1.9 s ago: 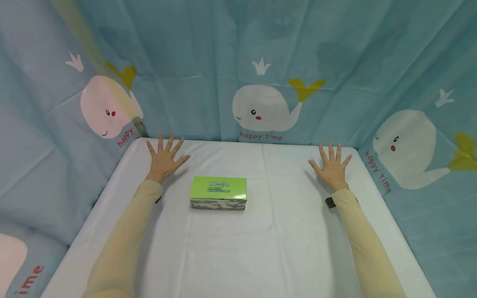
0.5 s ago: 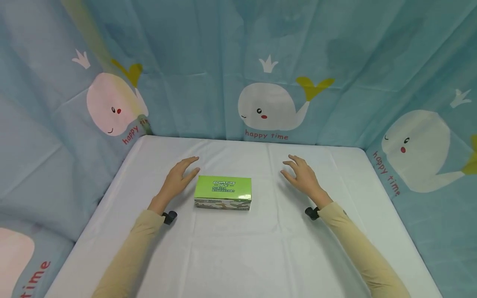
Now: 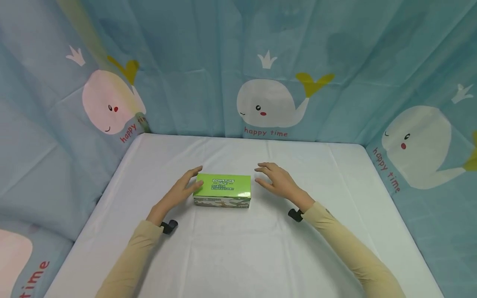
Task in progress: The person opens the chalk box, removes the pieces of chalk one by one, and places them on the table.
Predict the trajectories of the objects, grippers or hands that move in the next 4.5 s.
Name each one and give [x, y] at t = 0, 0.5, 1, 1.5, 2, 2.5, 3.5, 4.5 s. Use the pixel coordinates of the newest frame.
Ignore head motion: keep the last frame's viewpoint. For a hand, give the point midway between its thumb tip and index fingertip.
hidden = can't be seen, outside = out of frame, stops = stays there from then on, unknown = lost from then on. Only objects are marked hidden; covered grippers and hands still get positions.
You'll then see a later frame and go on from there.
left hand: [196, 175] [198, 186] stops
right hand: [251, 177] [234, 188] [233, 187] [233, 186] [226, 188] [220, 187] [221, 177] [235, 161]

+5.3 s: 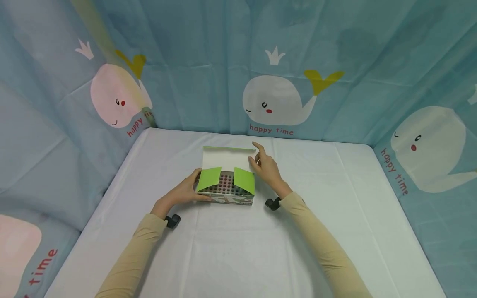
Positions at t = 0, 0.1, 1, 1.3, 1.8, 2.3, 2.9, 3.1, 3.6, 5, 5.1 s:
left hand: [203, 184] [203, 184] [202, 184] [200, 183] [199, 182] [201, 181] [194, 178] [191, 179] [186, 180] [193, 167] [202, 170]
right hand: [246, 150] [246, 151] [248, 156] [252, 158] [241, 178] [241, 181] [255, 180] [257, 182] [257, 185] [260, 169] [254, 169]

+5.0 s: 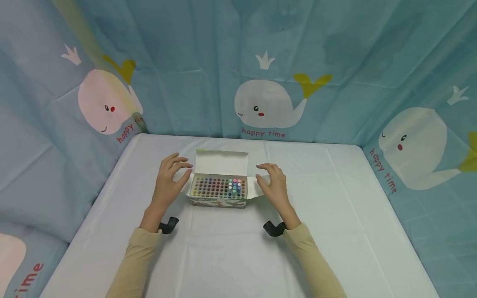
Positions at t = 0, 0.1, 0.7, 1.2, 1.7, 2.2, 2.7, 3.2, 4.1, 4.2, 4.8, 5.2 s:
green chalk stick: hidden hidden hidden hidden hidden hidden hidden [232, 179] [242, 171] [246, 173] [270, 179] [280, 183]
left hand: [185, 171] [194, 174] [214, 185] [216, 186] stops
right hand: [252, 172] [247, 171] [232, 179] [227, 180] [225, 181] [226, 180] [225, 180] [226, 176] [240, 164] [246, 164] [270, 168] [278, 173]

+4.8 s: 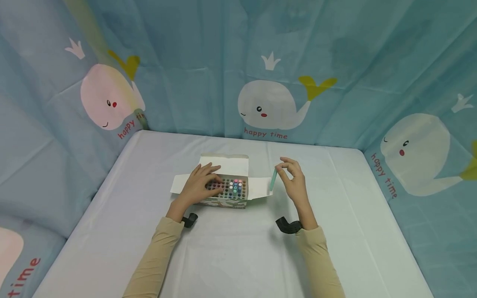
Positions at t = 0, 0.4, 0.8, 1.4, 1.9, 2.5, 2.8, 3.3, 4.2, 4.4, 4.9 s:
green chalk stick: [273, 180] [283, 184] [284, 192] [280, 195] stops
right hand: [273, 170] [280, 174] [279, 181] [274, 184] [273, 186] [273, 186] [275, 182] [269, 174] [229, 185] [225, 189] [225, 189]

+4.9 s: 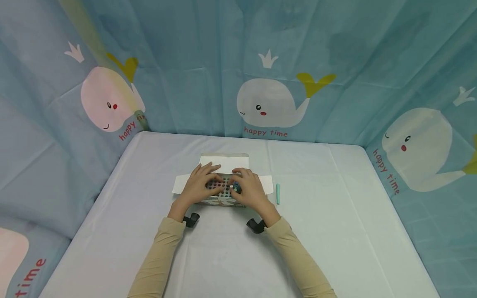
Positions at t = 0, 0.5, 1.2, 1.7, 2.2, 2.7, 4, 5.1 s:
white chalk stick: [232, 187] [231, 185] [233, 182] [240, 180] [251, 180] [265, 184] [283, 195] [282, 194]
right hand: [225, 188] [224, 187] [227, 180] [237, 172] [250, 168] [266, 171] [281, 185] [279, 185]

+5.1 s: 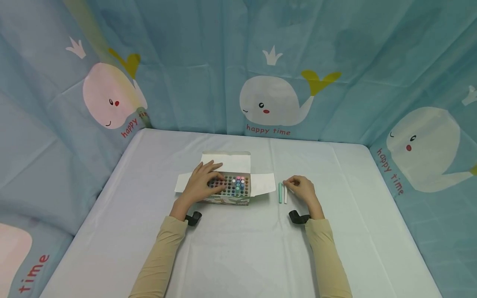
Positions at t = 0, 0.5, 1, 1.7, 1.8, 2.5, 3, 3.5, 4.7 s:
right hand: [282, 184] [282, 184] [282, 184] [283, 175] [283, 173] [263, 171] [243, 179] [228, 184] [227, 183]

